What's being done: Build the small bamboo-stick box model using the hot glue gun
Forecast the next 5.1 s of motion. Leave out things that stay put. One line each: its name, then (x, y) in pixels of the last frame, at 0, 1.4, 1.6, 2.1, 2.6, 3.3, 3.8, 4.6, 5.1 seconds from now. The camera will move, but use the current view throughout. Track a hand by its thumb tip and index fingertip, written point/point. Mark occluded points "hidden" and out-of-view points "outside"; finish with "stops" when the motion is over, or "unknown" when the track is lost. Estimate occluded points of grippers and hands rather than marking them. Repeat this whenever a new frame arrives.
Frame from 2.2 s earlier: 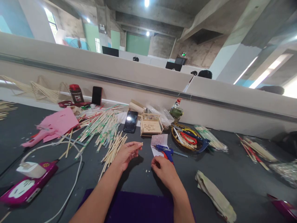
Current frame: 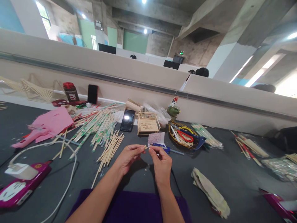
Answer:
tiny bamboo piece: (146, 147) (141, 144) (141, 144) (146, 150) (147, 154) (147, 154) (147, 153) (147, 153) (142, 147)
left hand: (145, 148)/(146, 149) (140, 144)/(140, 145) (140, 144)/(140, 144) (145, 151)/(145, 152) (147, 154)/(146, 156) (147, 154)/(146, 156) (147, 153)/(145, 156) (146, 152)/(145, 155) (142, 147)/(142, 148)
right hand: (152, 149)/(150, 149) (149, 166)/(150, 170) (146, 168)/(147, 171) (149, 153)/(150, 157) (148, 154)/(149, 157) (149, 154)/(149, 156) (150, 153)/(150, 156) (150, 153)/(149, 155) (150, 149)/(148, 149)

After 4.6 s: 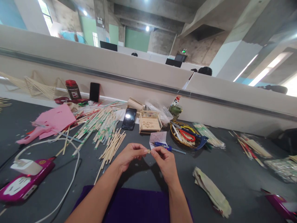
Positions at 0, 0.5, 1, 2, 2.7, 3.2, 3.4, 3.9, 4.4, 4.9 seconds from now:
tiny bamboo piece: (149, 151) (144, 145) (145, 146) (147, 147) stops
left hand: (149, 151)/(147, 153) (144, 145)/(143, 146) (147, 148)/(146, 146) (146, 148)/(145, 151) (146, 147)/(145, 152) (147, 148)/(146, 153) stops
right hand: (152, 151)/(151, 154) (152, 148)/(150, 148) (146, 148)/(144, 147) (147, 150)/(146, 146) (149, 150)/(145, 148) (148, 150)/(146, 149) (148, 151)/(146, 149) (149, 150)/(146, 147) (149, 151)/(146, 149) (148, 150)/(145, 150)

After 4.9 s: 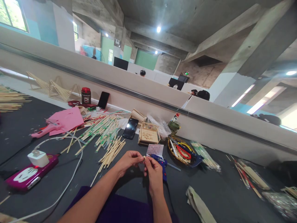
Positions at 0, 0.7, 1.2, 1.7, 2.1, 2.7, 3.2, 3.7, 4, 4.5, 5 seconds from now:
tiny bamboo piece: (144, 157) (145, 157) (144, 155) (145, 157) (145, 157) (145, 157) (144, 157) (147, 156) (153, 143) (148, 128) (145, 130)
left hand: (145, 158)/(142, 162) (145, 159)/(145, 157) (144, 156)/(144, 156) (144, 156)/(142, 162) (145, 156)/(143, 163) (145, 157)/(144, 162) (145, 156)/(144, 159) (146, 155)/(146, 160) (140, 148)/(140, 148) (140, 146)/(141, 148) (142, 146)/(142, 149)
right hand: (145, 158)/(143, 159) (146, 157)/(143, 162) (147, 159)/(148, 154) (146, 160)/(144, 158) (146, 159)/(144, 159) (145, 160)/(143, 158) (151, 158)/(148, 159) (149, 158)/(149, 156) (154, 144)/(154, 142) (149, 132)/(147, 130) (147, 133)/(145, 132)

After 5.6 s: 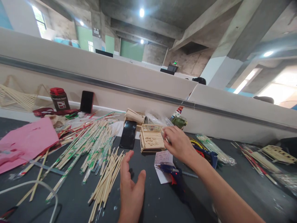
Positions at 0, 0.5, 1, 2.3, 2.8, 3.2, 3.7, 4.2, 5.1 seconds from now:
left hand: (143, 166)/(133, 152) (141, 165)/(128, 151) (147, 167)/(139, 153) (140, 163)/(140, 168) (148, 167)/(148, 172) (168, 189)/(173, 194) (169, 191)/(173, 195) (170, 192)/(171, 192) (168, 191)/(171, 196)
right hand: (166, 139)/(164, 138) (191, 155)/(182, 151) (205, 180)/(198, 161) (188, 152)/(182, 161) (197, 183)/(197, 185) (172, 188)/(173, 193) (171, 186)/(171, 193) (172, 188)/(172, 192) (168, 191)/(168, 197)

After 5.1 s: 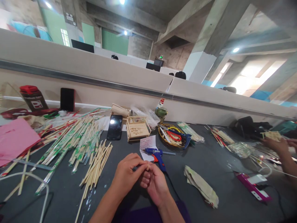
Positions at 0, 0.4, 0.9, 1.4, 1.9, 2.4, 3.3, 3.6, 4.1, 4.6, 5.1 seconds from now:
bamboo-stick box model: (138, 129) (138, 129) (138, 129) (138, 129) (138, 129) (138, 129) (138, 129) (138, 129) (138, 129) (138, 129) (135, 143)
blue hot glue gun: (156, 154) (156, 154) (156, 154) (156, 154) (156, 154) (161, 157) (171, 158) stops
small printed paper sheet: (148, 146) (148, 146) (148, 146) (149, 146) (157, 148) (162, 151) stops
left hand: (146, 164)/(149, 167) (138, 160)/(144, 161) (128, 148)/(130, 152) (128, 148)/(129, 152) (131, 150)/(132, 154) (132, 150)/(134, 155) (131, 151)/(130, 149) (127, 150)/(127, 148) (126, 145)/(119, 140) (128, 128)/(129, 130) (121, 145)/(123, 145)
right hand: (146, 164)/(147, 169) (151, 160)/(153, 170) (164, 144)/(161, 141) (157, 142)/(156, 143) (167, 147)/(166, 148) (163, 167)/(165, 165) (176, 156)/(176, 159) (169, 128)/(167, 135) (156, 130)/(152, 124) (150, 135)/(149, 124) (150, 138)/(147, 133)

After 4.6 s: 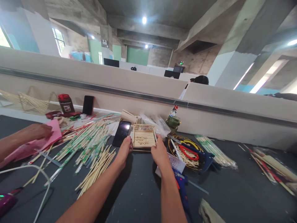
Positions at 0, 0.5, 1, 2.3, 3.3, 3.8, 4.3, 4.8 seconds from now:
bamboo-stick box model: (144, 138) (137, 154) (130, 166) (128, 164) (128, 163) (127, 164) (125, 164) (124, 164)
left hand: (130, 136)/(133, 138) (118, 154)/(123, 154) (114, 182)/(116, 176) (111, 160)/(113, 157) stops
right hand: (155, 148)/(155, 134) (154, 151)/(152, 144) (151, 155)/(147, 147) (131, 174)/(126, 168) (134, 173)/(131, 169) (135, 165)/(132, 163) (129, 164)/(126, 161) (129, 161)/(126, 161)

